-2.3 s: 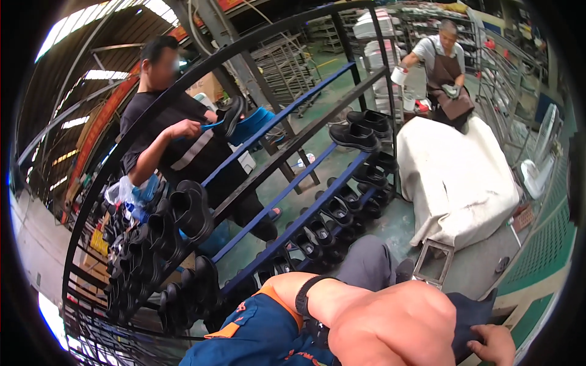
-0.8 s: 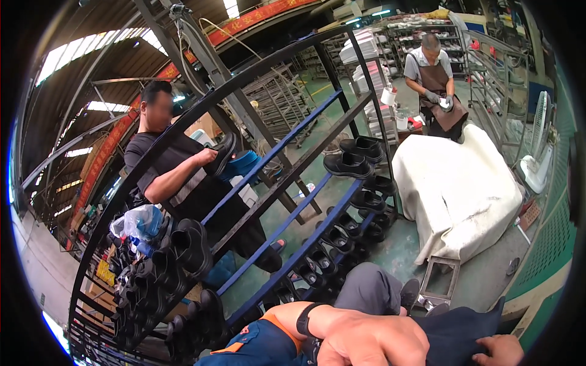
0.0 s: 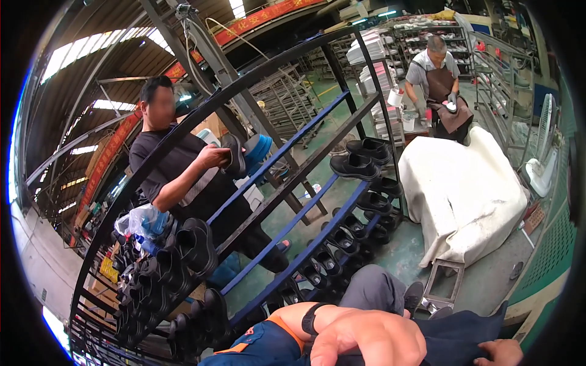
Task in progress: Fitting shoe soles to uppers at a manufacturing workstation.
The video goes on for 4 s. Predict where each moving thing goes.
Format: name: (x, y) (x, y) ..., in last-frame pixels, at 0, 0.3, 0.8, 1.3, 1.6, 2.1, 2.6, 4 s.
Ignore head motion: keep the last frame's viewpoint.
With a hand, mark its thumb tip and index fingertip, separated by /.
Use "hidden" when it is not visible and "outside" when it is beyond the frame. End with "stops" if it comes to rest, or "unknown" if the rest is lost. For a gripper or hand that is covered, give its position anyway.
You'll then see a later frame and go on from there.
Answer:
left hand: outside outside outside outside outside outside (381, 270)/(381, 265) (410, 278)/(406, 275)

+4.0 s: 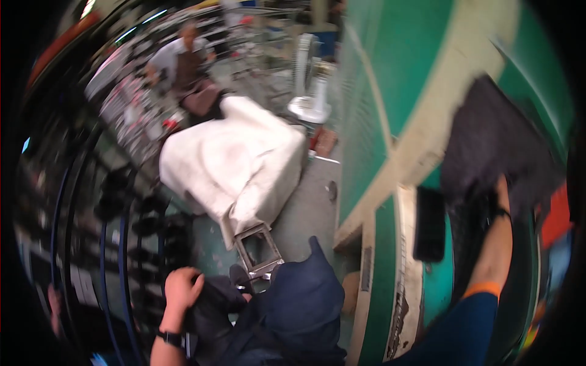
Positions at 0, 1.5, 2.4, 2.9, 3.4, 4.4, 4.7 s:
black shoe: hidden (244, 322) (254, 312) (259, 316) (260, 316) (225, 337) (230, 322)
left hand: (202, 278)/(198, 277) (242, 307)/(247, 298) (252, 278)/(260, 275) (251, 277)/(260, 270) (253, 278)/(261, 270) (225, 286)/(242, 286) (226, 294)/(230, 283)
right hand: (484, 178)/(485, 169) (267, 267)/(262, 270) (274, 267)/(266, 274) (284, 266)/(276, 270) (284, 268)/(276, 272) (230, 296)/(224, 298) (239, 266)/(231, 274)

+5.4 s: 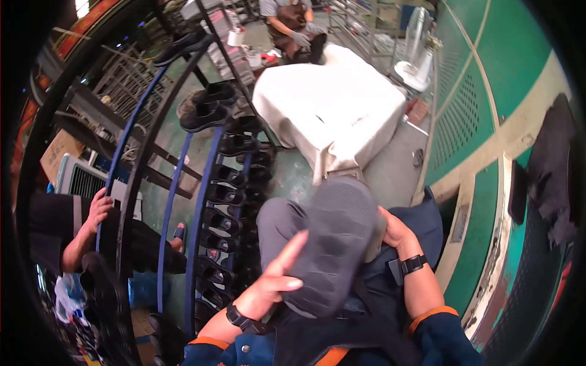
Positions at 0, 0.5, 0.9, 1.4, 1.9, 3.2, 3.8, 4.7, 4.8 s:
black shoe: (331, 247) (262, 227) (182, 208) hidden hidden (185, 193) stops
olive green shoe last: (375, 233) (327, 99) (327, 99) (327, 99) hidden hidden hidden hidden hidden
black shoe: hidden hidden hidden hidden hidden (430, 246) (347, 257) (359, 257) (358, 258)
left hand: (297, 284)/(306, 236) (257, 272)/(229, 221) (233, 223)/(220, 218) (263, 210)/(260, 198) (295, 214)/(293, 199) (414, 266)/(402, 207) (338, 212)/(344, 210) (357, 219)/(360, 216) (359, 221)/(360, 218)
right hand: (375, 208)/(360, 216) (322, 170)/(303, 187) (263, 212)/(255, 204) (523, 162)/(512, 157) (546, 197)/(548, 195) (485, 219)/(450, 187) (372, 205)/(362, 210) (377, 209)/(373, 216) (379, 209)/(373, 215)

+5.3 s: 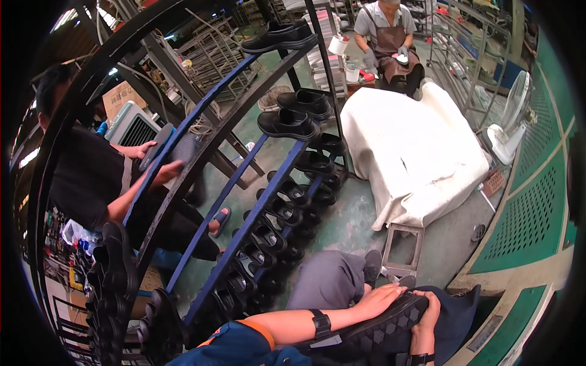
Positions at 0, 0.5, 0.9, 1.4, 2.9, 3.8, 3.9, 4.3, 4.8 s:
black shoe: (389, 322) (380, 317) (370, 324) (362, 329) (321, 266) (218, 221) (219, 208) (230, 203) hidden
olive green shoe last: hidden hidden hidden hidden (415, 293) (357, 199) (357, 199) (357, 199) hidden
left hand: (399, 290)/(404, 286) (394, 274)/(402, 272) (397, 273)/(405, 279) (388, 283)/(397, 287) (282, 312)/(319, 284) (270, 250)/(257, 247) (256, 227)/(248, 217) (348, 271)/(350, 249) (337, 256)/(340, 243)
right hand: (428, 294)/(419, 294) (417, 283)/(401, 284) (400, 286)/(388, 288) (395, 294)/(383, 294) (435, 305)/(408, 283) (340, 280)/(325, 269) (366, 279)/(350, 271) (515, 286)/(501, 269) unknown

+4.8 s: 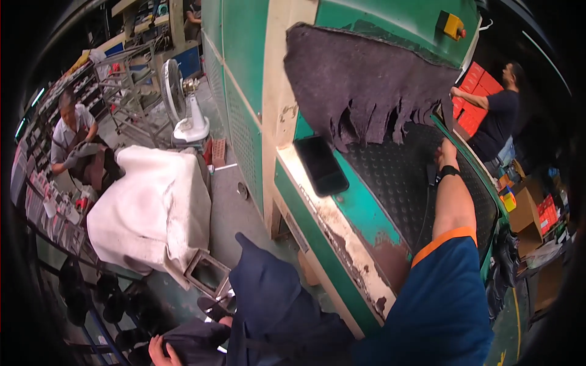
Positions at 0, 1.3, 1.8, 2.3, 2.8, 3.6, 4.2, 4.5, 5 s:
black shoe: hidden hidden (413, 196) (440, 198) (249, 329) (236, 343) (240, 352) (231, 341) (238, 335)
olive green shoe last: hidden hidden (411, 165) (328, 235) (256, 282) hidden hidden hidden hidden
left hand: (168, 344)/(160, 337) (172, 333)/(165, 327) (174, 340)/(168, 330) (239, 345)/(223, 299) (226, 336)/(224, 323) (186, 305)/(189, 300) (202, 311)/(211, 305) (207, 336)/(220, 327) (224, 362)/(218, 337)
right hand: (437, 129)/(435, 133) (362, 119)/(370, 117) (423, 212)/(433, 188) (441, 203)/(422, 170) (235, 266)/(226, 279) (199, 303)/(201, 311) (209, 318)/(208, 319) (195, 295)/(194, 301) (207, 286)/(204, 290)

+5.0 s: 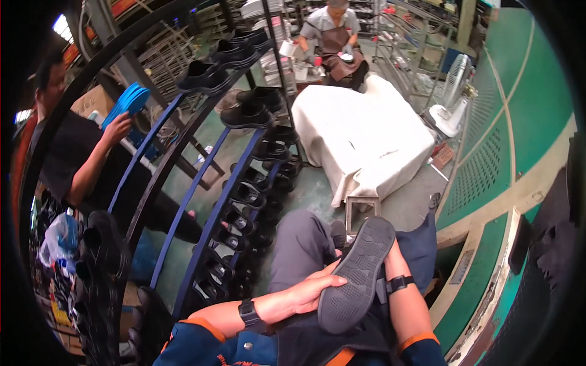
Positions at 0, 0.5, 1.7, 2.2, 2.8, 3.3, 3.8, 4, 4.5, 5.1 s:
black shoe: (357, 274) (291, 224) (200, 205) hidden hidden hidden hidden hidden hidden hidden
olive green shoe last: hidden (379, 144) (361, 133) stops
black shoe with green last inside: hidden hidden hidden hidden hidden (518, 313) hidden (459, 270) (354, 271) (354, 279)
left hand: (345, 279)/(355, 261) (270, 256)/(287, 225) (228, 198)/(219, 202) (280, 220)/(279, 209) (319, 222)/(314, 204) (301, 226)/(303, 208) (399, 272)/(420, 240) (407, 289)/(418, 238) (344, 262)/(343, 256) (363, 236)/(365, 237)
right hand: (377, 225)/(369, 223) (404, 171)/(392, 165) (510, 230)/(500, 213) unknown

